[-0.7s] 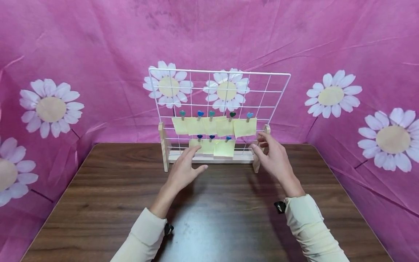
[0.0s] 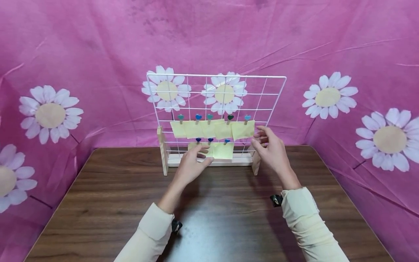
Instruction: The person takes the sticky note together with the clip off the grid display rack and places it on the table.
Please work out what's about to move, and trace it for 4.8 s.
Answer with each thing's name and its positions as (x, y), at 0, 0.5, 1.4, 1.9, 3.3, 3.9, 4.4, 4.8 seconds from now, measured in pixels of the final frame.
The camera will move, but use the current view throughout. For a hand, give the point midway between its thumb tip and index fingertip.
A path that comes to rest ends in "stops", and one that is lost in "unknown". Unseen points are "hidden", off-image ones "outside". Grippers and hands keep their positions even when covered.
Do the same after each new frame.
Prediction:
left hand: (215, 153) (223, 147) (232, 139) (236, 135) (240, 131) stops
right hand: (260, 134) (261, 127) (257, 121) (254, 118) (250, 115) stops

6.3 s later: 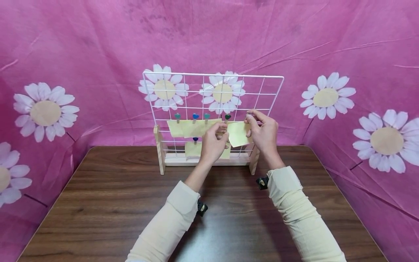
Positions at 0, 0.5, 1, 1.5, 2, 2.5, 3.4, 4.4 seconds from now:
yellow sticky note: (238, 134) (236, 135) (233, 134) (228, 135) (222, 137) (214, 140) (199, 143) (190, 145)
light blue heart clip: (247, 116) (248, 116) (249, 117) (251, 119) (252, 122) (252, 125) (257, 130) (261, 136)
left hand: (233, 130) (229, 130) (226, 130) (221, 132) (214, 133) (205, 136) (190, 139) (180, 142)
right hand: (251, 112) (253, 113) (254, 113) (256, 117) (256, 120) (258, 123) (263, 128) (266, 135)

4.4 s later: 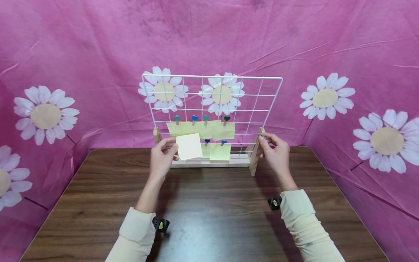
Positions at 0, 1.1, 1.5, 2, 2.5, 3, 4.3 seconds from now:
yellow sticky note: (189, 146) (168, 152) (161, 154) (157, 157) (150, 160) (144, 163) (145, 172)
light blue heart clip: (260, 137) (262, 144) (263, 146) (264, 150) (266, 153) (266, 158) (267, 172)
left hand: (180, 143) (160, 149) (153, 151) (149, 154) (142, 157) (136, 162) (137, 167)
right hand: (266, 136) (269, 144) (272, 146) (272, 149) (272, 153) (272, 157) (273, 169)

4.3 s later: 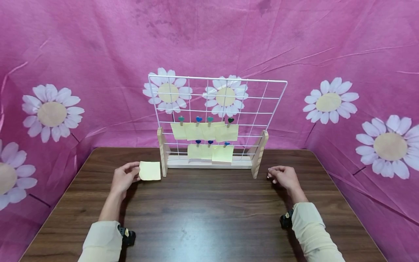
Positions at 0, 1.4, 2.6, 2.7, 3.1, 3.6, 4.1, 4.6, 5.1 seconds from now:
left hand: (141, 167) (140, 170) (145, 161) (148, 161) (157, 163) (175, 157) (189, 153) (199, 149) (207, 146)
right hand: (275, 171) (276, 171) (278, 155) (277, 154) (276, 151) (268, 146) (262, 143) (253, 140) (248, 137)

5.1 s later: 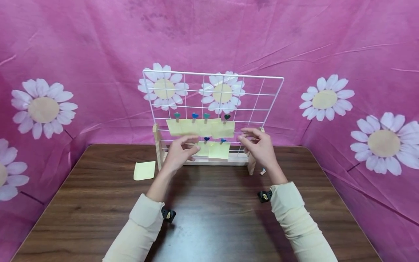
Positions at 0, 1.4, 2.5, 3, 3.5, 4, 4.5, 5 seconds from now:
yellow sticky note: (224, 129) (224, 129) (220, 131) (220, 134) stops
left hand: (204, 143) (217, 132) (218, 131) (220, 128) (220, 129) (220, 129) (217, 130) (213, 131)
right hand: (245, 134) (228, 115) (229, 113) (229, 114) (229, 114) (228, 115) (228, 114) (231, 116)

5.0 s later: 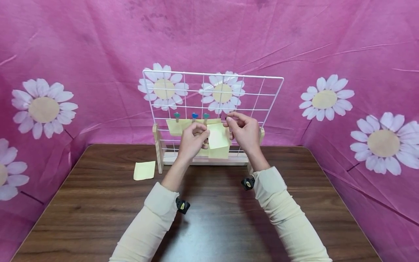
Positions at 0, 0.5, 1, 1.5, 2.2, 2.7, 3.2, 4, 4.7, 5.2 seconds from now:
yellow sticky note: (218, 136) (214, 139) (207, 142) (200, 145) (191, 152) (185, 154) (178, 160) (166, 165) (156, 168) (152, 170)
dark green heart clip: (227, 118) (228, 122) (232, 128) (234, 134) (240, 141) (241, 146) (247, 157) (252, 163) (257, 167) (260, 166)
left hand: (213, 131) (208, 134) (199, 138) (192, 142) (182, 149) (176, 153) (169, 158) (157, 163) (146, 166) (143, 167)
right hand: (231, 116) (231, 120) (236, 125) (239, 132) (244, 139) (246, 145) (252, 156) (258, 163) (263, 166) (265, 165)

